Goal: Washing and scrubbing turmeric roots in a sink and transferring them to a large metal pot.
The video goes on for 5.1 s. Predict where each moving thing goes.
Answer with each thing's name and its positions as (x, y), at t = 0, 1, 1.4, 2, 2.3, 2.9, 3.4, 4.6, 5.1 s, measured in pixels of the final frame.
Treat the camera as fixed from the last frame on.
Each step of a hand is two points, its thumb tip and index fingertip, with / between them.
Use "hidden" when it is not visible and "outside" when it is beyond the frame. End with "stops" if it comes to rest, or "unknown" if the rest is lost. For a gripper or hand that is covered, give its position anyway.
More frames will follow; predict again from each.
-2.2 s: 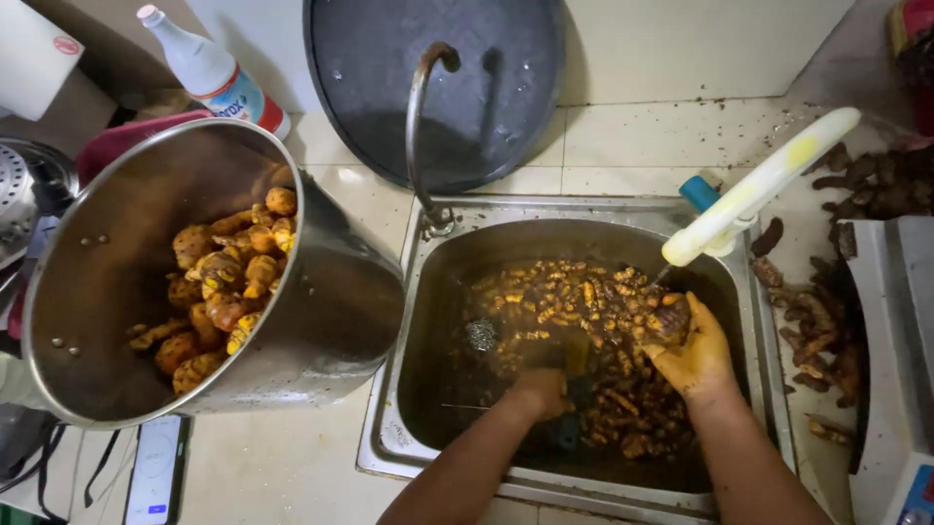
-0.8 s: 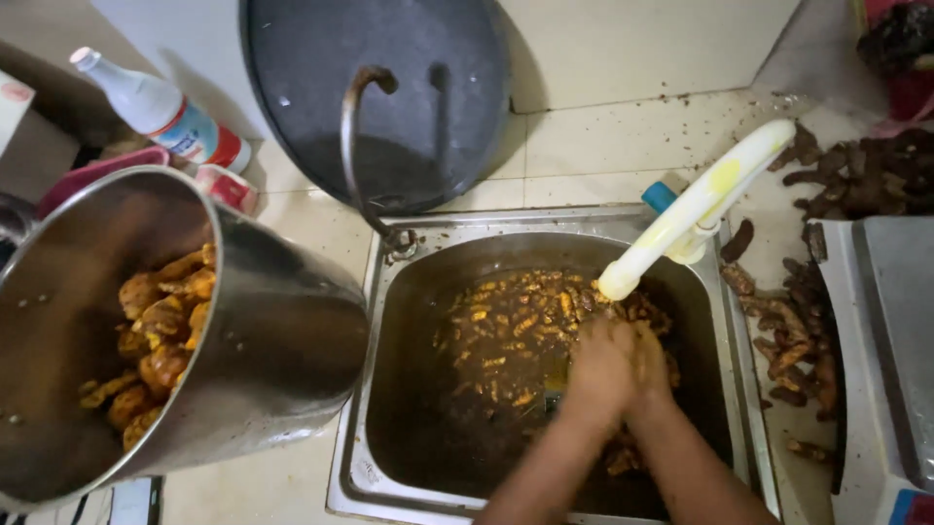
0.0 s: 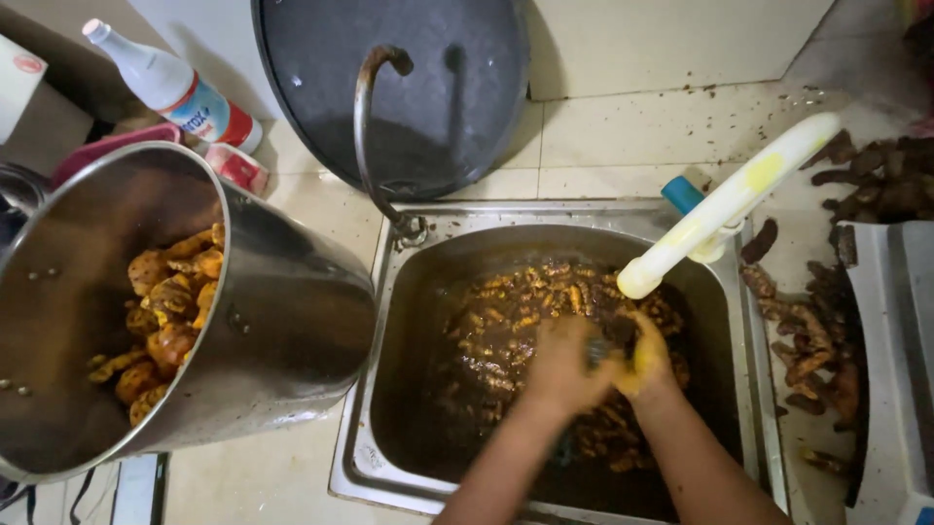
steel wool scrubber: (598, 351) (594, 336) (592, 329) (566, 272) (632, 337) (504, 302) (631, 331) (501, 310) (622, 343)
knobby turmeric root: (622, 332) (618, 337) (616, 330) (614, 332) (615, 328) (616, 318) hidden (604, 320) (609, 316)
left hand: (613, 368)/(597, 340) (534, 298)/(501, 285) (595, 350)/(575, 312) (585, 280)/(558, 273) (640, 345)/(619, 316) (503, 312)/(502, 294) (644, 347)/(621, 318) (517, 360)/(508, 314) (627, 377)/(611, 318)
right hand: (622, 304)/(617, 307) (618, 306)/(614, 304) (613, 310)/(600, 309) (627, 299)/(621, 296) (626, 307)/(620, 309) (635, 299)/(613, 302) (611, 296)/(602, 305) (613, 290)/(605, 293) (602, 304)/(594, 304)

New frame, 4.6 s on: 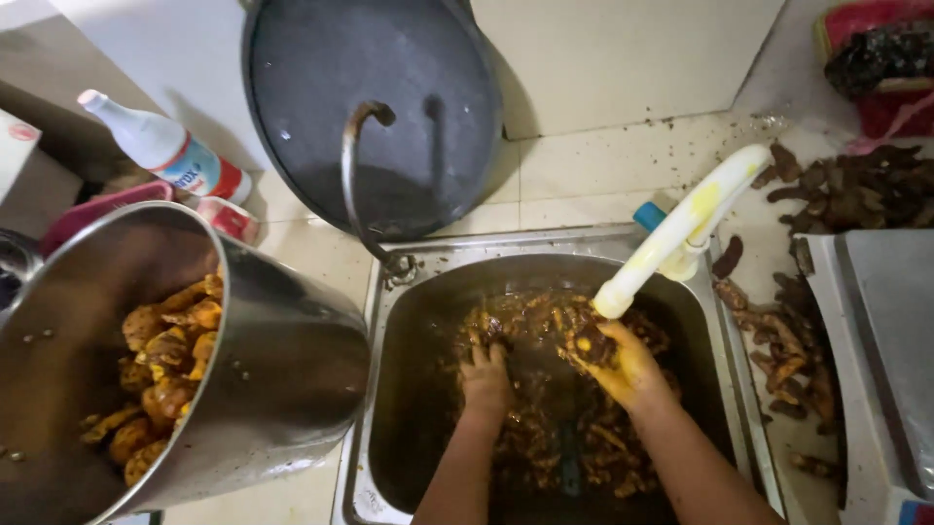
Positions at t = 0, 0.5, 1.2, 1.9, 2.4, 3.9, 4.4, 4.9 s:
steel wool scrubber: (492, 340) (609, 366) (488, 322) (588, 321) (600, 328) (606, 340) (612, 345) (484, 358)
knobby turmeric root: (591, 344) (595, 340) (601, 334) (608, 348) (614, 348) hidden hidden (595, 339)
left hand: (510, 390)/(499, 344) (617, 399)/(597, 342) (493, 349)/(486, 321) (598, 331)/(575, 322) (610, 328)/(588, 317) (615, 348)/(595, 335) (629, 356)/(597, 337) (490, 400)/(478, 359)
right hand: (597, 314)/(590, 317) (588, 328)/(580, 329) (611, 316)/(608, 311) (600, 316)/(597, 324) (613, 311)/(592, 317) (608, 331)/(596, 339) (614, 325)/(607, 332) (621, 310)/(596, 310)

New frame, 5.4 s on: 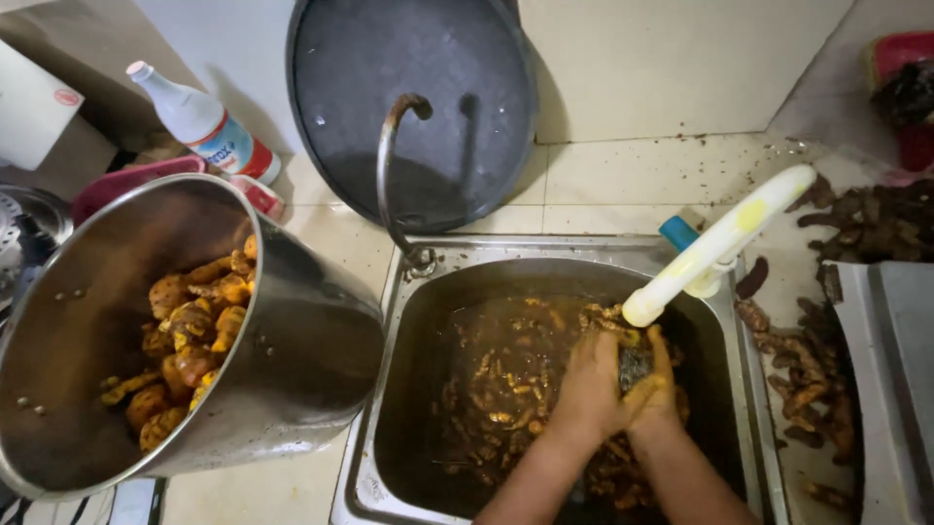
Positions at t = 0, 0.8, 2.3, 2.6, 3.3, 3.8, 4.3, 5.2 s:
steel wool scrubber: (632, 365) (578, 338) (590, 308) (609, 336) (614, 341) (505, 348) (611, 355) (490, 339)
knobby turmeric root: (630, 335) (615, 349) (608, 356) (606, 353) (602, 347) (599, 343) (609, 344) (629, 346)
left hand: (653, 380)/(621, 345) (573, 311)/(549, 307) (607, 319)/(577, 310) (623, 341)/(594, 326) (631, 349)/(606, 331) (513, 390)/(517, 345) (614, 382)/(592, 346) (503, 360)/(501, 338)
right hand: (654, 330)/(629, 331) (614, 359)/(622, 320) (609, 327)/(603, 333) (622, 337)/(616, 339) (631, 336)/(618, 345) (619, 325)/(590, 324) (609, 342)/(599, 354) (648, 323)/(633, 320)

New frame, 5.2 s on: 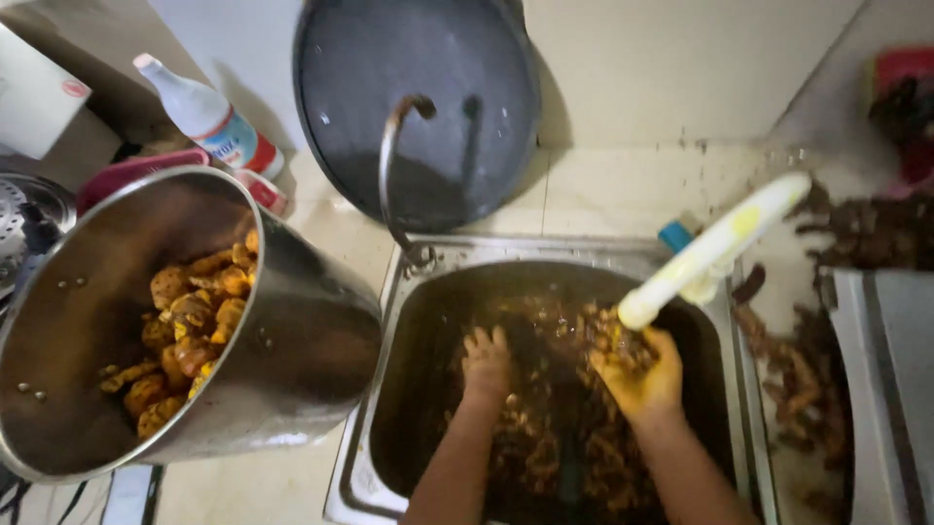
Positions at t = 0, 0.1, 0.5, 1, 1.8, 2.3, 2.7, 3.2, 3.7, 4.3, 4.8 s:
steel wool scrubber: (486, 335) (483, 355) (614, 354) (485, 319) (591, 318) (596, 316) (592, 335) (588, 362) (568, 345) (593, 335) hidden
knobby turmeric root: (623, 346) (617, 349) (614, 349) (610, 349) (615, 371) (617, 373) (623, 362) (619, 371) (611, 371) (614, 342) (640, 352)
left hand: (498, 356)/(497, 335) (496, 368)/(497, 364) (623, 381)/(599, 347) (518, 348)/(494, 324) (607, 328)/(587, 313) (613, 328)/(587, 319) (574, 324)/(552, 309) (602, 388)/(585, 343) (588, 338)/(590, 329) (599, 352)/(583, 332) (508, 374)/(489, 345)
right hand: (643, 323)/(628, 320) (644, 322)/(622, 323) (608, 340)/(604, 344) (622, 336)/(622, 337) (626, 355)/(632, 342) (617, 344)/(619, 351) (625, 326)/(623, 332) (605, 327)/(598, 331) (616, 337)/(603, 333) (615, 344)/(613, 331) (652, 319)/(640, 321)

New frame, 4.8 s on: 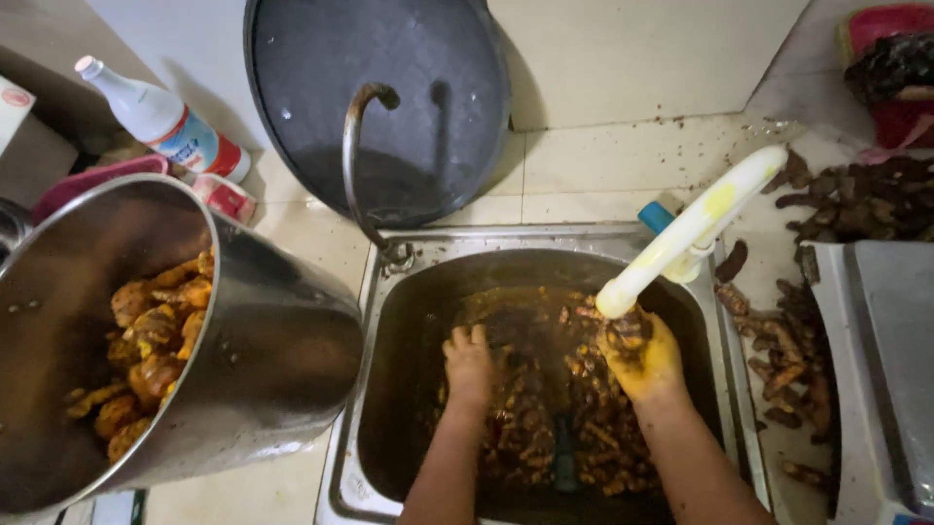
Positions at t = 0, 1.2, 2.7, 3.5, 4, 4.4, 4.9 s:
steel wool scrubber: hidden (605, 327) (597, 331) (615, 355) (595, 352) (580, 349) (612, 372)
left hand: (498, 363)/(478, 335) (610, 328)/(590, 315) (580, 341)/(583, 326) (606, 368)/(607, 322) (503, 369)/(497, 332) (581, 356)/(584, 329) (596, 371)/(600, 358)
right hand: (638, 299)/(627, 302) (610, 311)/(601, 315) (611, 326)/(606, 329) (632, 327)/(624, 327) (645, 314)/(637, 305) (620, 312)/(609, 311) (618, 337)/(620, 332)

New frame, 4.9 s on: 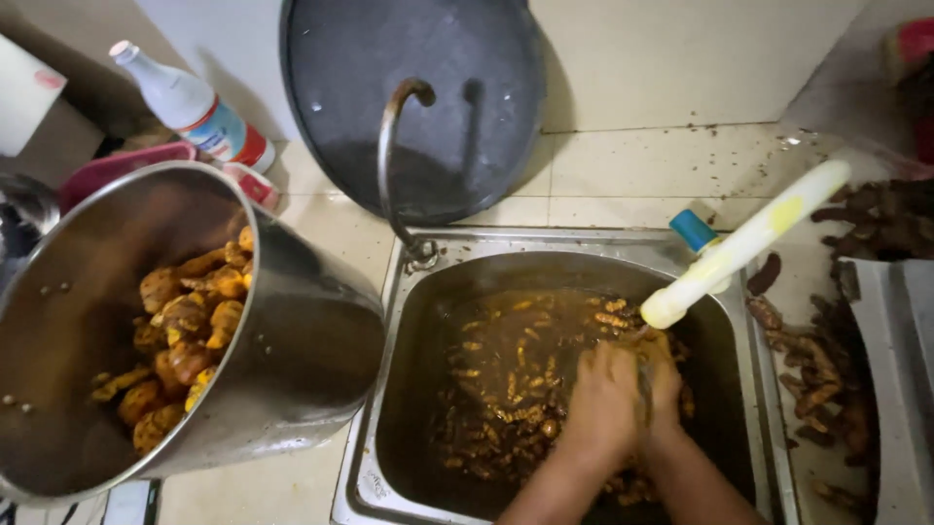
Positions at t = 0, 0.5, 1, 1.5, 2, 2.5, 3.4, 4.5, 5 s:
steel wool scrubber: (639, 382) (602, 312) (595, 346) (535, 346) (621, 359) (558, 359) (629, 363) (611, 326) (483, 353)
knobby turmeric root: (637, 352) (635, 356) (622, 352) (609, 347) (611, 352) (614, 357) (654, 350) (627, 364) (633, 350)
left hand: (623, 380)/(628, 368) (593, 331)/(589, 308) (606, 361)/(605, 335) (551, 358)/(538, 338) (620, 367)/(603, 343) (569, 360)/(565, 336) (640, 383)/(625, 359) (617, 342)/(594, 317) (596, 409)/(560, 375)
right hand: (641, 346)/(643, 342) (649, 333)/(650, 327) (606, 333)/(582, 332) (624, 324)/(606, 322) (627, 329)/(617, 333) (628, 317)/(613, 327) (661, 336)/(665, 342) (638, 343)/(642, 357) (652, 325)/(642, 328)

